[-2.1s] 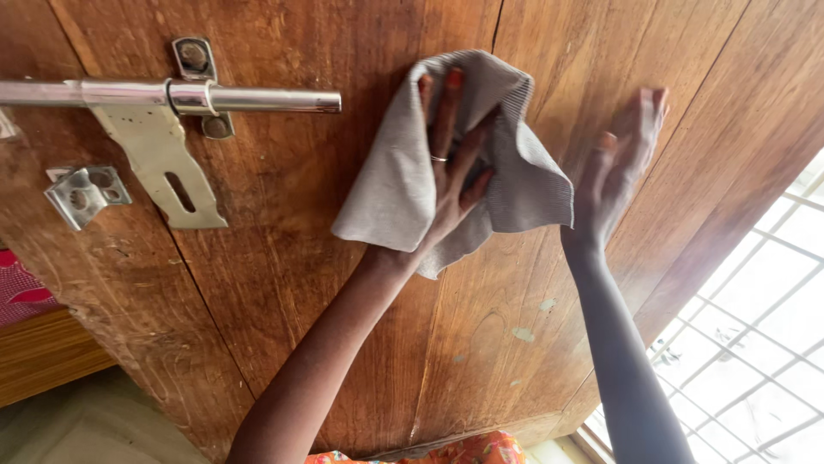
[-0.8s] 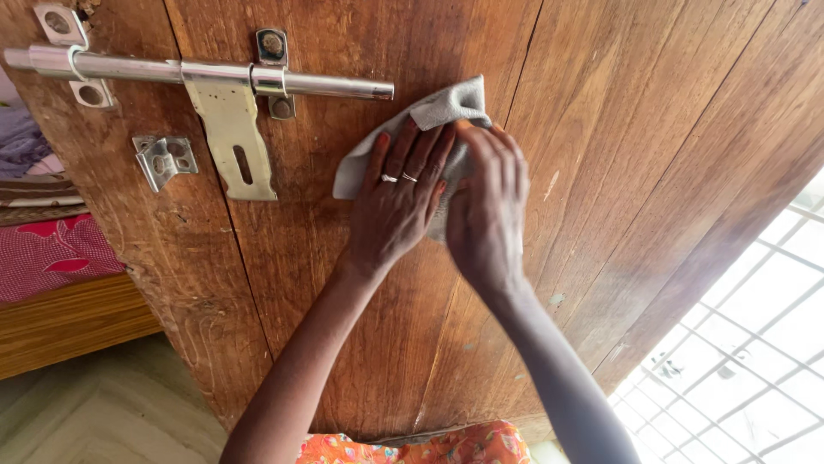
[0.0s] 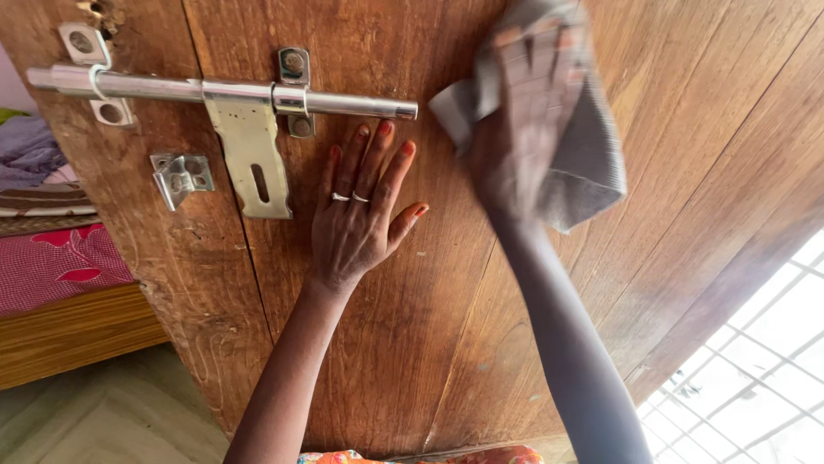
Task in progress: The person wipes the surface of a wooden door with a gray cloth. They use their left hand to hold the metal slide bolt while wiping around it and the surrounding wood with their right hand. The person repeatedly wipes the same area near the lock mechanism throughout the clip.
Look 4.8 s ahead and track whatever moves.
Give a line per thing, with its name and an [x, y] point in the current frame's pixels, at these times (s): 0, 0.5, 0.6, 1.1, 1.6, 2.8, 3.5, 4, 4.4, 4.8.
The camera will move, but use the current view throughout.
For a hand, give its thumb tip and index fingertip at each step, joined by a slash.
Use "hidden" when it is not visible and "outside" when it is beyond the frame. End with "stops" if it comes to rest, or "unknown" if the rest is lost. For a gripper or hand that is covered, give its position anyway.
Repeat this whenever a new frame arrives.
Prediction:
gray cloth: [541, 119] [477, 133] [478, 133] [501, 132] [579, 142] [576, 116] [500, 114] [591, 238] [429, 277] [525, 131]
left hand: [427, 208]/[405, 144] [402, 183]/[390, 148] [411, 181]/[399, 152] [469, 184]/[473, 141] [424, 205]/[409, 146] [397, 135]/[365, 69] [380, 128]/[365, 94] [378, 127]/[374, 93] [383, 129]/[379, 93] [373, 126]/[371, 89]
right hand: [496, 105]/[514, 42] [451, 200]/[477, 83] [467, 203]/[501, 77] [428, 208]/[442, 133] [545, 147]/[595, 99] [534, 113]/[590, 67] [452, 147]/[480, 87] [552, 240]/[603, 212] [413, 302]/[397, 273] [476, 175]/[501, 111]

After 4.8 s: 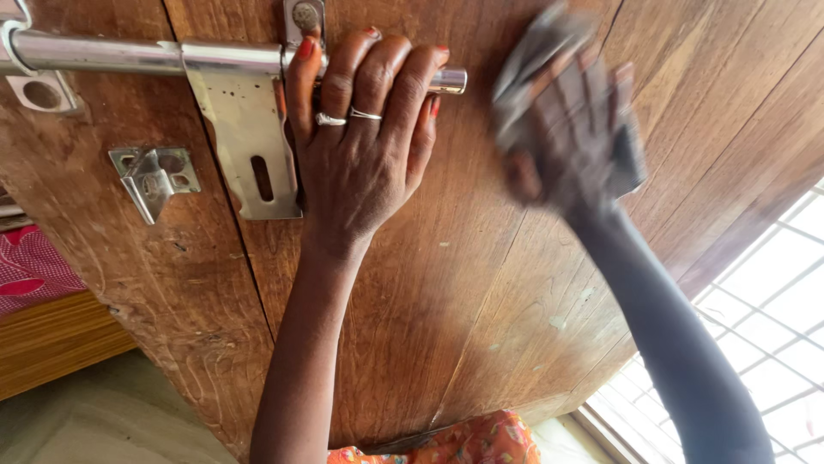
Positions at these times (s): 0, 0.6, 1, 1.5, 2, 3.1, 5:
gray cloth: [564, 103] [677, 128] [566, 224] [624, 72] [510, 234] [680, 97] hidden
left hand: [422, 104]/[427, 56] [413, 105]/[422, 63] [419, 103]/[429, 62] [403, 103]/[422, 63] stops
right hand: [506, 155]/[537, 81] [643, 123]/[705, 92] [519, 252]/[521, 218] [573, 24]/outside [473, 255]/[473, 210] [639, 84]/[707, 32] unknown

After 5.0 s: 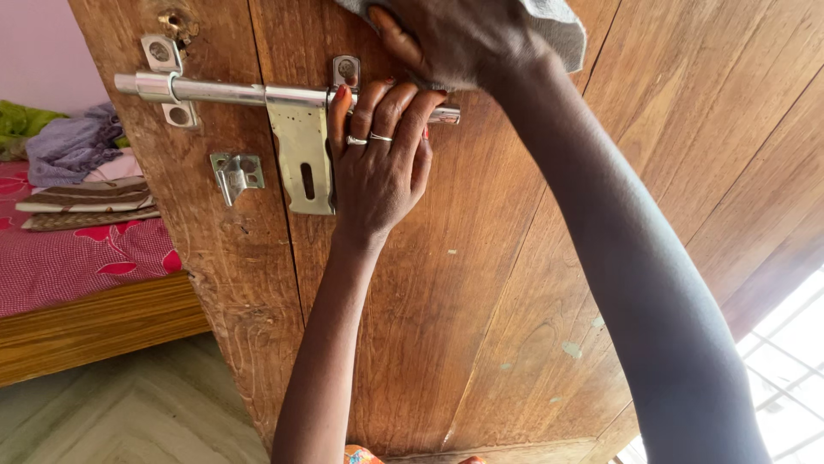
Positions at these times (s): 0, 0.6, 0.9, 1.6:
gray cloth: hidden [676, 95] [526, 252] [571, 153]
left hand: [425, 127]/[433, 92] [440, 147]/[439, 105] [440, 193]/[429, 145] [428, 176]/[423, 132]

